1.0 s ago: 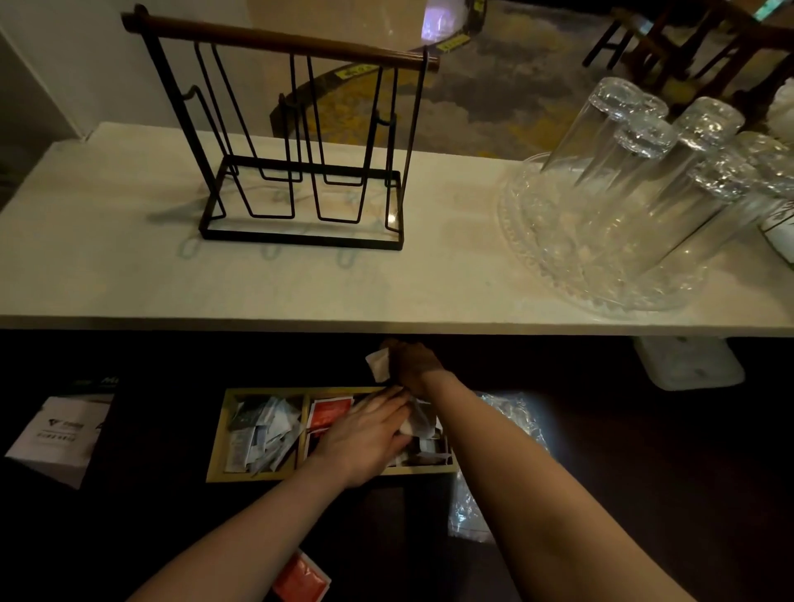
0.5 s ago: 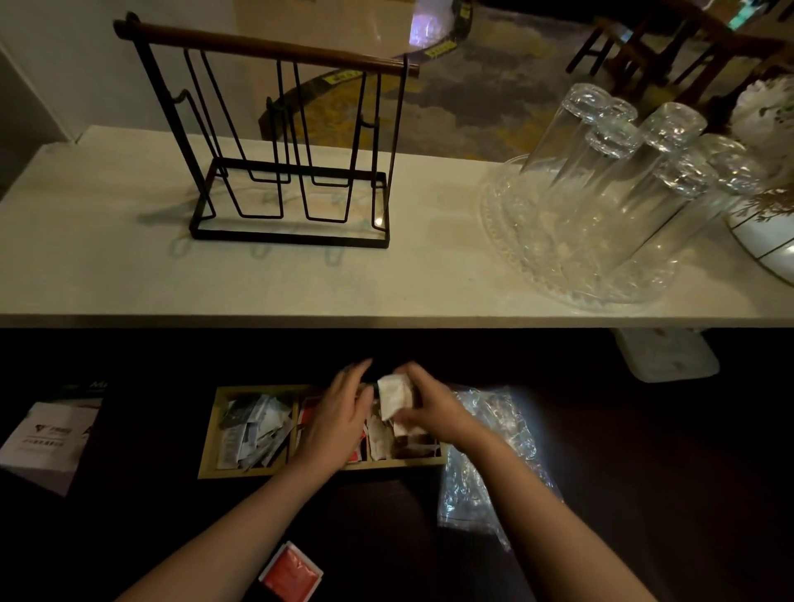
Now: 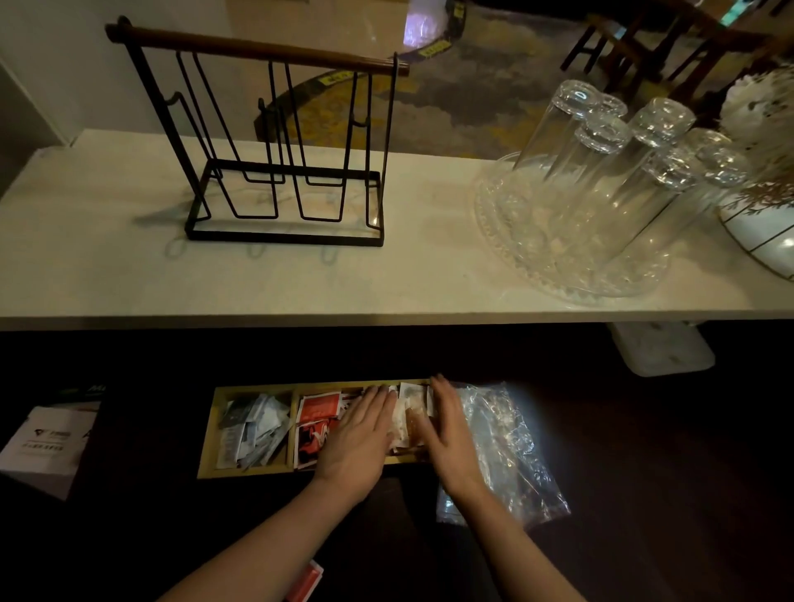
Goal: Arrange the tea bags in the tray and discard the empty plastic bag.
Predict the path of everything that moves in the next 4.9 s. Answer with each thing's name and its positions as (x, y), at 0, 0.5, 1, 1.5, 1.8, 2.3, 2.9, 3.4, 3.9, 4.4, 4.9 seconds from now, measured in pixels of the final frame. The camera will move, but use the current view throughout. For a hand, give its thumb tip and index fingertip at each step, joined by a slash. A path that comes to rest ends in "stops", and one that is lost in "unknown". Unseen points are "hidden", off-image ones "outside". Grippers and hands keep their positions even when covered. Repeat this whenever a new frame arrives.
white tea bag: (411, 402) (385, 407) hidden hidden hidden hidden hidden hidden hidden hidden hidden
clear empty plastic bags: (502, 453) (502, 453) (502, 453) (502, 453) (502, 453) (502, 453) (502, 453) (502, 453) (474, 464) (465, 462) (370, 479)
left hand: (389, 438)/(388, 405) (369, 402)/(373, 366) (260, 536)/(283, 489) (256, 555)/(272, 516) outside/(305, 560) (330, 560)/(340, 537) (355, 469)/(332, 414) (354, 472)/(331, 416) (363, 481)/(364, 439) (385, 464)/(376, 411) (328, 436)/(344, 443)
right hand: (415, 411)/(425, 377) (393, 412)/(395, 410) (394, 412)/(392, 408) (388, 432)/(388, 423) (386, 441)/(386, 434) (377, 460)/(368, 415) (383, 458)/(376, 433) (522, 442)/(548, 438) (459, 447)/(475, 455) (467, 435)/(483, 445) (390, 428)/(416, 393)

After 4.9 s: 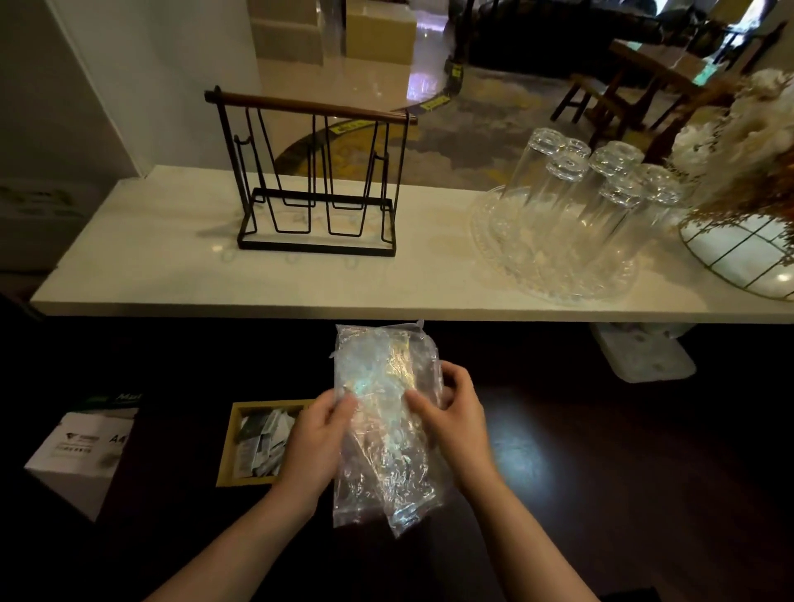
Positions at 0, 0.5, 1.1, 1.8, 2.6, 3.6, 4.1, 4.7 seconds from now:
clear empty plastic bags: (388, 425) (374, 429) (370, 446) (375, 439) (362, 424) (321, 404) (474, 499) outside
left hand: (354, 395)/(366, 405) (339, 401)/(346, 386) (356, 405)/(350, 403) (363, 408)/(346, 378) (325, 417)/(342, 406) (326, 450)/(337, 441) (391, 503)/(401, 493) (506, 554)/(520, 530)
right hand: (403, 396)/(424, 370) (400, 390)/(398, 404) (417, 367)/(416, 374) (421, 368)/(433, 366) (388, 415)/(386, 407) (308, 460)/(315, 438) (448, 527)/(441, 523) outside

